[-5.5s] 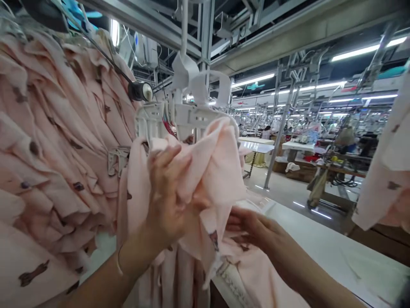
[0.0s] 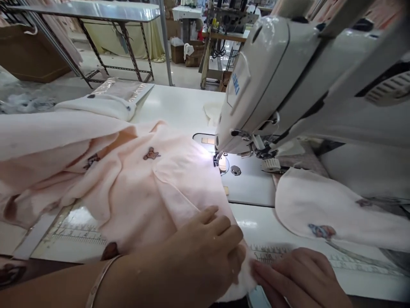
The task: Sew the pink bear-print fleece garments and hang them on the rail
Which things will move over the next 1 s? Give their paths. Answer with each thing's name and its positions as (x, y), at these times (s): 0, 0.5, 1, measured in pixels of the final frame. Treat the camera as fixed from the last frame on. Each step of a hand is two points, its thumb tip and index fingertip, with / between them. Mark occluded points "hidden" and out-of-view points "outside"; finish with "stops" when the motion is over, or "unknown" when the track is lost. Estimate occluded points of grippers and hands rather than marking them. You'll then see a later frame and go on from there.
pink bear-print fleece garment: (135, 184) (132, 188) (130, 155)
pink fleece pocket piece: (191, 190) (187, 182) (188, 198)
left hand: (238, 274)/(239, 254) (229, 237)/(225, 208) (203, 177)/(210, 156)

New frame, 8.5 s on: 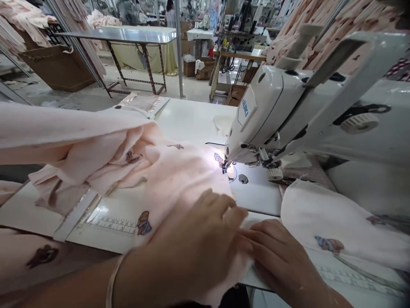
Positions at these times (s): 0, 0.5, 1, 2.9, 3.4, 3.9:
pink bear-print fleece garment: (170, 175) (172, 179) (167, 172) (126, 204) (125, 222) (163, 222)
left hand: (242, 233)/(241, 220) (233, 263)/(231, 248) (227, 226)/(230, 204) (221, 298)/(200, 274) (206, 262)/(209, 273) (204, 166)/(206, 174)
right hand: (250, 250)/(236, 240) (252, 257)/(238, 252) (236, 239)/(228, 228) unknown

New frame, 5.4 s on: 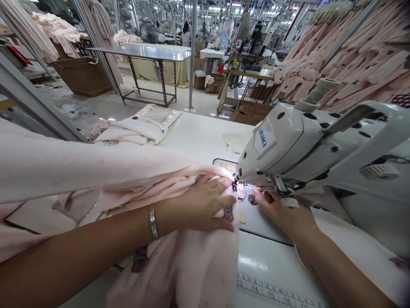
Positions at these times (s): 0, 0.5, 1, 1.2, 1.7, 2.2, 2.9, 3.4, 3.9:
pink bear-print fleece garment: (183, 231) (185, 225) (185, 216) (186, 205) (180, 183) (186, 170) (186, 166) (187, 169) (187, 165)
left hand: (236, 229)/(232, 206) (229, 226)/(231, 222) (231, 201)/(230, 198) (232, 189)/(227, 189) (225, 184)/(228, 180) (229, 166)/(232, 163) (221, 212)/(225, 216) (221, 216)/(218, 220) (238, 216)/(224, 207)

